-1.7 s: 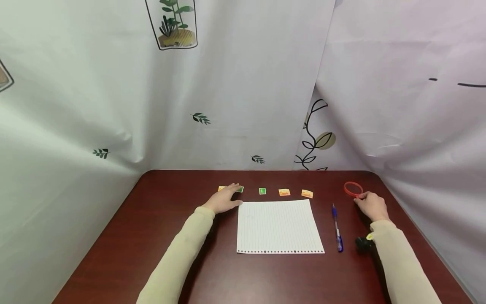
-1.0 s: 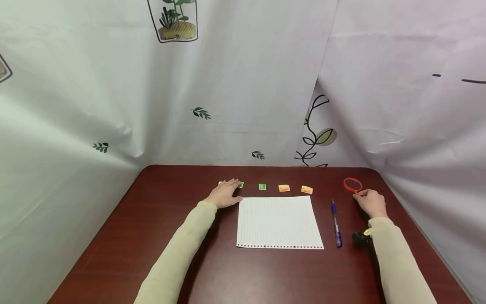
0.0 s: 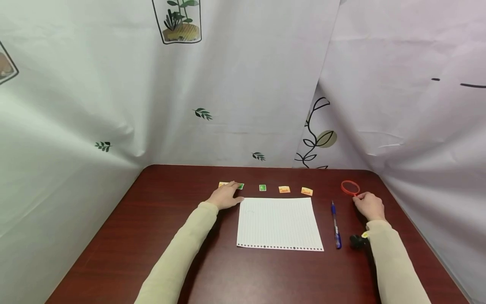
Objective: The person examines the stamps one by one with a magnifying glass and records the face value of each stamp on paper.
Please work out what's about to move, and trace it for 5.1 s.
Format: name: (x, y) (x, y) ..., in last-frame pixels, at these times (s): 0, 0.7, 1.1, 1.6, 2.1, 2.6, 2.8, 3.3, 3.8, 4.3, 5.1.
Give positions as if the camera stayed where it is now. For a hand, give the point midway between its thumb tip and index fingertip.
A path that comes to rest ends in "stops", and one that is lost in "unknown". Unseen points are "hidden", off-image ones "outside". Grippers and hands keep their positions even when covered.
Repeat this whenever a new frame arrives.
red magnifying glass: (353, 192) (353, 192) (353, 192) (356, 187) (337, 178) (293, 169) (280, 168) (257, 175) (250, 185) (250, 190) (250, 193)
right hand: (357, 201) (357, 201) (357, 201) (359, 197) (341, 184) (294, 176) (280, 175) (258, 182) (253, 193) (252, 197) (253, 199)

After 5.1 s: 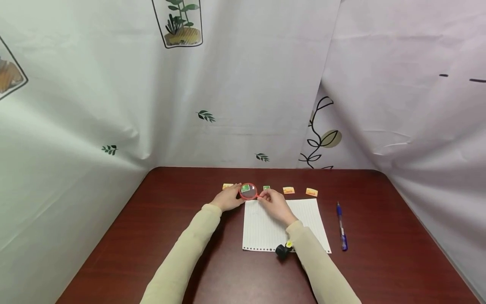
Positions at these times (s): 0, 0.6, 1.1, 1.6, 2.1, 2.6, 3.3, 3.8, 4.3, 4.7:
red magnifying glass: (254, 194) (271, 177) (317, 173) (359, 180) (371, 195) (368, 201) (365, 203) stops
right hand: (256, 200) (275, 183) (321, 180) (366, 190) (379, 204) (377, 209) (373, 212) (372, 214) (366, 207) (345, 210)

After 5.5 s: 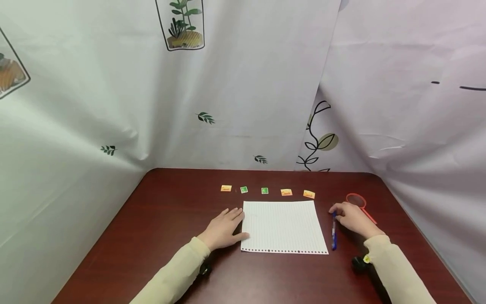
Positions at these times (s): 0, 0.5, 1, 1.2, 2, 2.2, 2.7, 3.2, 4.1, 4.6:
blue ballpoint pen: (334, 229) (326, 227) (326, 227) (326, 227) (320, 218) (321, 216) (321, 203) (328, 188) (312, 194) (297, 205)
right hand: (333, 218) (334, 219) (334, 220) (332, 220) (327, 209) (325, 209) (323, 200) (315, 195) (293, 200) (279, 209)

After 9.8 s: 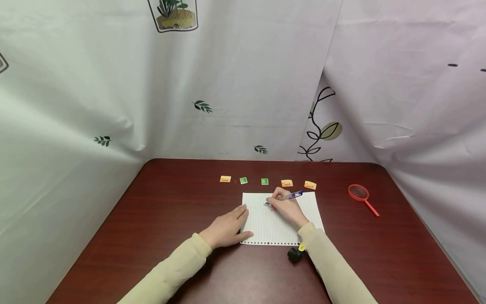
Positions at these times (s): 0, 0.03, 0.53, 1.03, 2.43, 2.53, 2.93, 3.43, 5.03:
blue ballpoint pen: (285, 198) (285, 198) (287, 197) (287, 197) (291, 198) (293, 198) (300, 205) (316, 210) (324, 219)
right hand: (267, 202) (267, 202) (270, 202) (269, 202) (274, 196) (275, 197) (284, 202) (304, 207) (323, 212)

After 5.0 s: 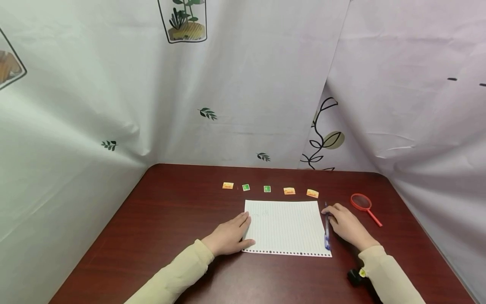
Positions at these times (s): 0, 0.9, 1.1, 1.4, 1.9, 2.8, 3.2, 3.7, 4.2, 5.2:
red magnifying glass: (366, 207) (366, 207) (366, 207) (366, 207) (364, 206) (366, 207) (364, 206) (360, 205) (349, 194) (286, 180)
right hand: (326, 219) (325, 218) (327, 217) (336, 212) (362, 210) (375, 217) (369, 216) (365, 214) (353, 202) (288, 187)

